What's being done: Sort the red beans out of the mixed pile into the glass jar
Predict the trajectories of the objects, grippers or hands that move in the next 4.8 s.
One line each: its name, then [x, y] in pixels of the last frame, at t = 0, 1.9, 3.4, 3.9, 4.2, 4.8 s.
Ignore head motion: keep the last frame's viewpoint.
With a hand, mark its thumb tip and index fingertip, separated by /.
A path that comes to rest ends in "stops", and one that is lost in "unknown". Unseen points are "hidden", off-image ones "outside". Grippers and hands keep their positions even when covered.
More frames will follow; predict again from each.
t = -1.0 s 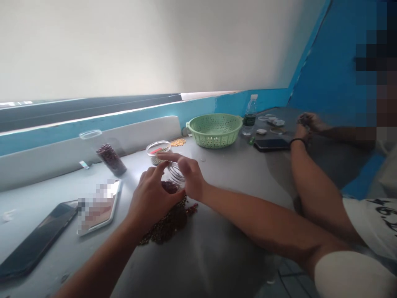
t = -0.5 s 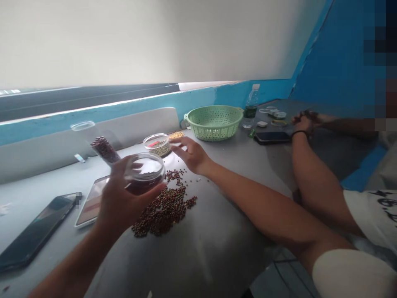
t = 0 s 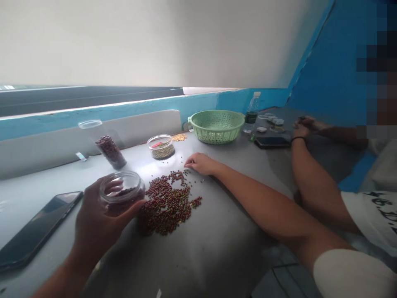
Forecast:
left hand: [142, 197]/[116, 175] [118, 193]/[74, 172] [132, 199]/[88, 171] [132, 202]/[84, 172] [133, 204]/[84, 173] unknown
right hand: [186, 167]/[184, 168] [175, 165]/[176, 165] [151, 199]/[157, 199] [159, 215]/[151, 212] [157, 208]/[154, 209] [153, 186]/[159, 198]

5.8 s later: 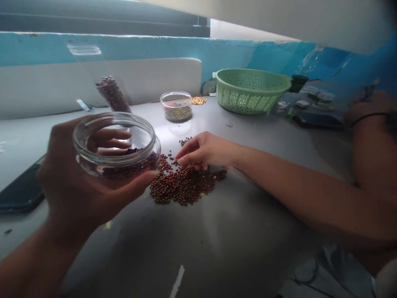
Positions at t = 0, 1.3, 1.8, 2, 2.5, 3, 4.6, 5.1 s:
right hand: [177, 163]/[175, 161] [217, 86]/[190, 101] [250, 80]/[165, 85] unknown

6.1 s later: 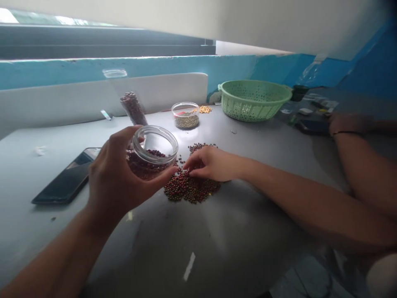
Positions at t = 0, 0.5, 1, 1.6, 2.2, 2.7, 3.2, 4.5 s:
left hand: [168, 163]/[141, 125] [168, 162]/[136, 127] [168, 161]/[138, 128] [166, 161]/[138, 125] [187, 170]/[169, 140] [169, 163]/[139, 131] [168, 161]/[137, 130] [171, 165]/[148, 132]
right hand: [190, 173]/[182, 172] [187, 177]/[180, 179] [192, 165]/[183, 164] [184, 147]/[182, 157] [195, 121]/[169, 116] unknown

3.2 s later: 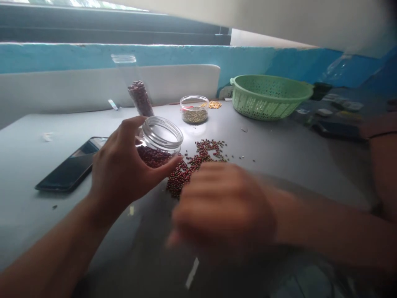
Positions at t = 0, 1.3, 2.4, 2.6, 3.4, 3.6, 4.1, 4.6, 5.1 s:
left hand: [176, 155]/[146, 120] [179, 160]/[157, 122] [193, 167]/[176, 133] [193, 169]/[177, 135] [172, 150]/[139, 115] [172, 149]/[140, 114] [172, 150]/[139, 116] [178, 166]/[161, 126] [192, 164]/[178, 128]
right hand: [182, 219]/[182, 212] [204, 126]/[193, 142] [191, 145]/[174, 102] [188, 158]/[168, 106] [194, 169]/[184, 167] [179, 208]/[168, 192] [183, 190]/[178, 196] [196, 150]/[190, 149] [226, 105]/[195, 109]

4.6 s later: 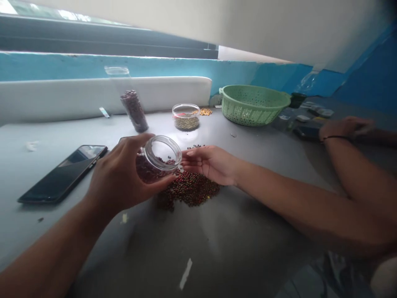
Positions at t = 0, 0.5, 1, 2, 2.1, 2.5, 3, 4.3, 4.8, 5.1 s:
left hand: [170, 172]/[153, 134] [183, 170]/[170, 137] [168, 158]/[138, 127] [169, 161]/[139, 130] [168, 161]/[139, 130] [169, 162]/[142, 132] [168, 161]/[143, 130] [166, 164]/[147, 132] [165, 165]/[146, 134] [171, 179]/[165, 146]
right hand: [187, 156]/[181, 156] [212, 115]/[185, 119] [181, 151]/[175, 145] [180, 165]/[184, 171] [180, 166]/[184, 170] [187, 176]/[183, 171] [179, 181]/[173, 173] [186, 160]/[183, 156] [184, 148]/[184, 154] [185, 142]/[188, 151]

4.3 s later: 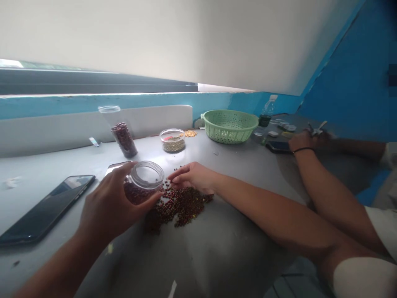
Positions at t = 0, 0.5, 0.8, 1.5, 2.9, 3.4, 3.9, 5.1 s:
left hand: [154, 188]/[136, 160] [152, 189]/[136, 163] [159, 201]/[152, 172] [174, 207]/[167, 175] unknown
right hand: [173, 182]/[169, 178] [171, 171]/[170, 177] [171, 166]/[173, 174] [186, 150]/[181, 155] [197, 181]/[190, 177] [204, 190]/[194, 185] [199, 193]/[193, 190] [191, 196]/[188, 196]

